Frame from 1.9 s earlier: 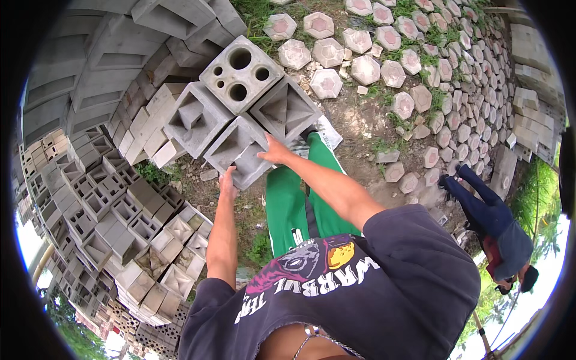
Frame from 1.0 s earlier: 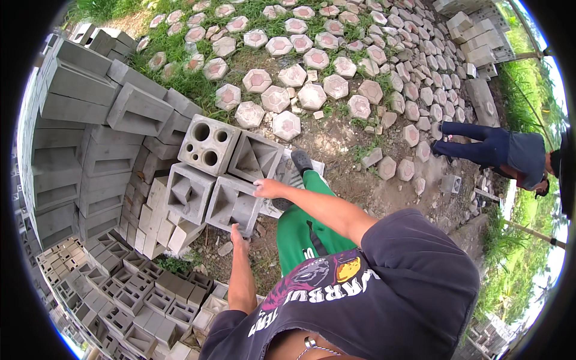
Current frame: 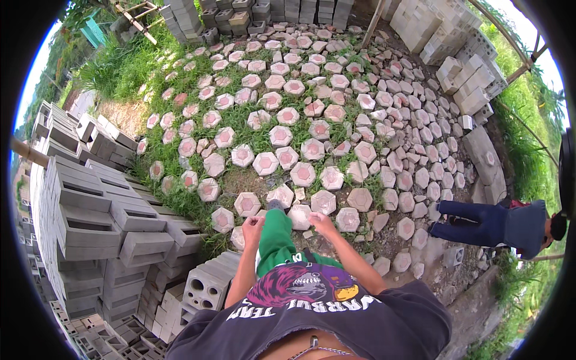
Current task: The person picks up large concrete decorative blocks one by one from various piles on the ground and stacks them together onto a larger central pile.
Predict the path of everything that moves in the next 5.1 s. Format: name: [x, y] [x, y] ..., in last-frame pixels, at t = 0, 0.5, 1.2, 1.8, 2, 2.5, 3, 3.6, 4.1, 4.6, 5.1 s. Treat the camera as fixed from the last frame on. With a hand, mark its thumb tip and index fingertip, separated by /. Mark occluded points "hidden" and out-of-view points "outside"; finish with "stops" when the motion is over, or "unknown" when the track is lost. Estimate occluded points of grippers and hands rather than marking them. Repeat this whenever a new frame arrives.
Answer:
light gray square concrete block with curved recesses: hidden hidden outside outside outside outside outside outside outside outside [287, 2]
left hand: [262, 216]/[261, 219] [260, 134]/[252, 139] [267, 53]/[271, 61] [274, 8]/[276, 17] [282, 9]/[282, 17] [287, 6]/[287, 9] outside/[281, 2] outside/[277, 5] outside outside [282, 6]/[280, 9]
right hand: [309, 217]/[311, 215] [295, 138]/[297, 140] [294, 55]/[297, 58] [300, 25]/[302, 29] [305, 20]/[307, 24] [314, 6]/[315, 10] [311, 5]/[313, 9] outside outside/[302, 0] outside/[299, 2] [295, 4]/[297, 11]

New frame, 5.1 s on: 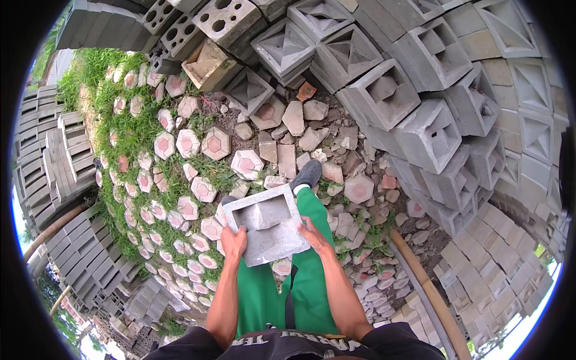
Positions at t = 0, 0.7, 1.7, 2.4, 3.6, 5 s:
light gray square concrete block with curved recesses: [265, 225] [163, 305] [126, 311] [148, 337] [155, 347] [153, 328]
left hand: [242, 228]/[235, 226] [180, 298]/[184, 297] [138, 314]/[148, 307] [159, 339]/[162, 334] [163, 347]/[165, 342] [161, 328]/[164, 327]
right hand: [296, 223]/[299, 217] [173, 295]/[170, 273] [120, 292]/[126, 286] [142, 324]/[144, 318] [150, 340]/[151, 334] [149, 321]/[152, 315]

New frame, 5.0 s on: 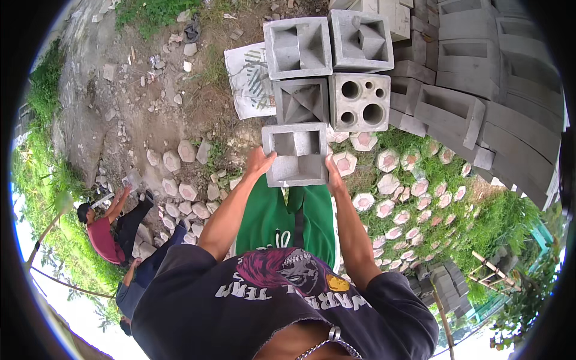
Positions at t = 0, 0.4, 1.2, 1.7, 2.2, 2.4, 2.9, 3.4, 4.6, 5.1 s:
light gray square concrete block with curved recesses: [296, 155] [298, 138] [300, 106] [303, 106] [303, 106] [303, 106] [303, 106] [303, 106] hidden hidden
left hand: [275, 153]/[268, 152] [278, 138]/[273, 137] [285, 107]/[275, 105] [295, 133]/[284, 133] [283, 186]/[279, 183] [285, 194]/[277, 192] [307, 160]/[304, 157] [405, 234]/[402, 228] [423, 288]/[425, 284] [426, 295]/[422, 294]
right hand: [324, 156]/[322, 151] [329, 158]/[319, 148] [344, 123]/[327, 109] [343, 137]/[331, 136] [334, 193]/[337, 187] [330, 218]/[332, 209] [351, 237]/[350, 231] [385, 262]/[382, 255] [408, 295]/[406, 290] [408, 302]/[406, 297]

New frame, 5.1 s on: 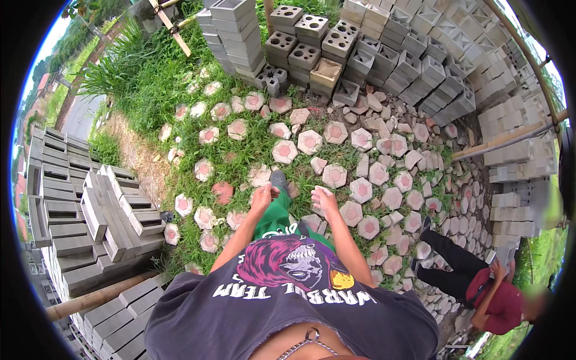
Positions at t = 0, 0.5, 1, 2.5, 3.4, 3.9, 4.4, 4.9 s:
dark weathered concrete block with triangular pattern: [347, 93] [347, 93] [347, 93] [347, 93] [348, 96] [348, 100] [360, 89] [379, 55]
left hand: [268, 182]/[278, 192] [283, 109]/[295, 117] [301, 85]/[303, 101] [351, 89]/[351, 95] [350, 102]/[346, 110] [349, 106]/[344, 112] [359, 96]/[347, 99] [360, 61]/[368, 66]
right hand: [317, 187]/[316, 186] [323, 137]/[322, 140] [337, 103]/[334, 108] [371, 85]/[370, 91] [351, 89]/[350, 85] [352, 94]/[349, 92] [372, 89]/[369, 89] [392, 52]/[388, 53]

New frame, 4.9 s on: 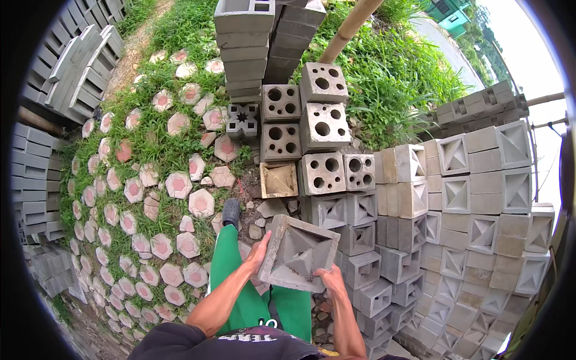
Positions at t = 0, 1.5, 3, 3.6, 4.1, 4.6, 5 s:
dark weathered concrete block with triangular pattern: [300, 254] [118, 238] [45, 259] hidden hidden hidden hidden
left hand: [268, 232]/[278, 242] [106, 274]/[120, 255] [52, 286]/[57, 274] [57, 304]/[58, 293] unknown
right hand: [316, 273]/[317, 264] [108, 196]/[116, 204] unknown

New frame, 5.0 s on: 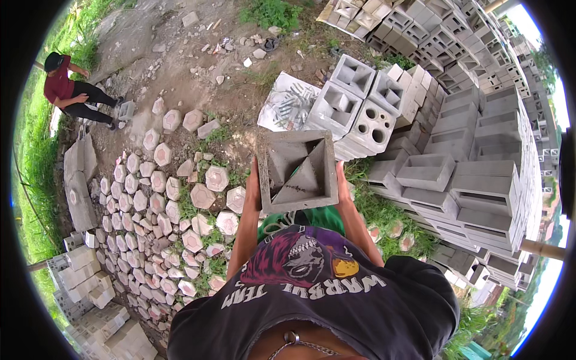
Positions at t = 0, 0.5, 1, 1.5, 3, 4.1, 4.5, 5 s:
dark weathered concrete block with triangular pattern: [298, 171] [327, 110] [355, 90] [348, 78] [358, 71] [363, 75] [363, 75] hidden
left hand: [252, 160]/[271, 171] [279, 95]/[292, 105] [323, 71]/[326, 92] [329, 62]/[327, 78] [339, 74]/[332, 68] [339, 188]/[340, 182] [352, 237]/[355, 226] [380, 295]/[371, 285]
right hand: [342, 162]/[320, 164] [362, 113]/[341, 118] [368, 104]/[362, 111] [353, 103]/[356, 103] [366, 89]/[371, 91] [312, 235]/[309, 234] [311, 258]/[308, 254] [339, 298]/[336, 294]

